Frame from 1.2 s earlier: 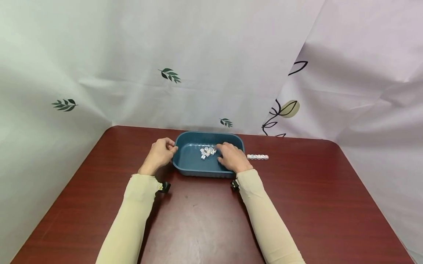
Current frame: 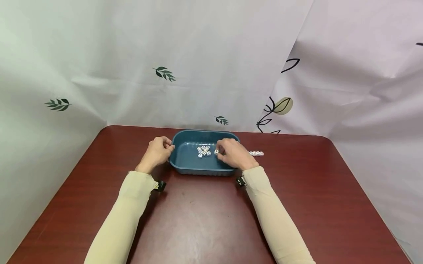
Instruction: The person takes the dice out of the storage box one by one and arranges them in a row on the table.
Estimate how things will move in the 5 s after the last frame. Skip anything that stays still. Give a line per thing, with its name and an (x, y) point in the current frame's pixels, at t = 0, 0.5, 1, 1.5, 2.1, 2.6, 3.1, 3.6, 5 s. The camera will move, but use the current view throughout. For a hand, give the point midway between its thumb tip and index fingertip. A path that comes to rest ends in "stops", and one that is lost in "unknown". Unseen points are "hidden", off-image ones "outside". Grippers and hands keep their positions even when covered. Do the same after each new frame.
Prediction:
small white die: (216, 152) (222, 151) (228, 149) (233, 148) (243, 146) (251, 145) (259, 147) (266, 149) (265, 154)
right hand: (215, 153) (220, 155) (227, 152) (232, 151) (243, 149) (252, 148) (260, 150) (267, 152) (266, 156)

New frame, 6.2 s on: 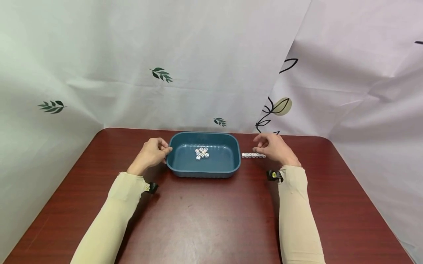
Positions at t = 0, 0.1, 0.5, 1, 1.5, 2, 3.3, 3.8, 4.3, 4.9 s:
small white die: (207, 155) (207, 155) (207, 155) (207, 155) (207, 155) (207, 155) (206, 155) (211, 153) (212, 154) (217, 154)
right hand: (253, 147) (250, 147) (235, 146) (217, 147) (206, 151) (202, 154) (203, 156) (207, 155) (209, 157) (214, 156)

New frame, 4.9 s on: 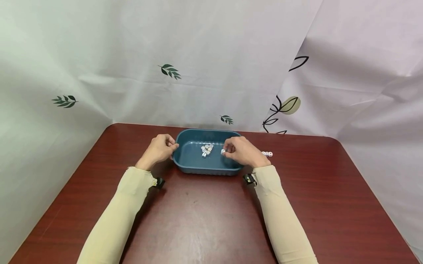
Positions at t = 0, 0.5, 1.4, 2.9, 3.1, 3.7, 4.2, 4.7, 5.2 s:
small white die: (223, 152) (228, 149) (241, 145) (264, 141) (266, 141) (273, 146) (276, 150) (275, 154) (274, 154)
right hand: (220, 154) (226, 152) (240, 148) (264, 145) (265, 144) (273, 149) (276, 152) (275, 157) (275, 156)

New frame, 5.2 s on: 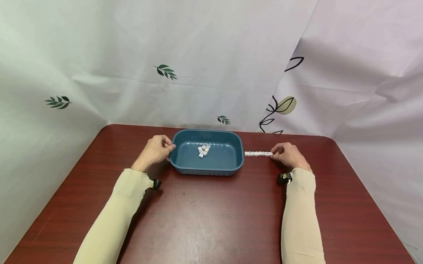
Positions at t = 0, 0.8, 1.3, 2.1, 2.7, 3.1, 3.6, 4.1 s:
small white die: (208, 146) (208, 146) (208, 146) (208, 146) (208, 146) (208, 146) (211, 150) (212, 153)
right hand: (272, 156) (265, 148) (249, 144) (225, 144) (209, 146) (202, 149) (206, 151) (208, 154)

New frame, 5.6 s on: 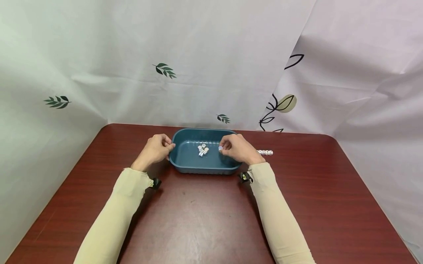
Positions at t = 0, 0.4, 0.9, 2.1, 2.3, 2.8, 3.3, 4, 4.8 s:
small white die: (221, 149) (224, 147) (233, 144) (258, 139) (263, 139) (273, 143) (277, 147) (275, 151) (274, 152)
right hand: (218, 151) (221, 149) (230, 147) (256, 141) (261, 142) (272, 145) (276, 149) (275, 154) (273, 149)

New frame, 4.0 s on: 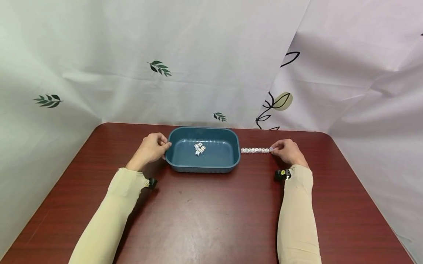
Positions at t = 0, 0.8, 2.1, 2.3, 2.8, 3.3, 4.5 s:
right hand: (271, 152) (270, 147) (219, 138) (211, 140) (201, 145) (199, 150) (205, 151)

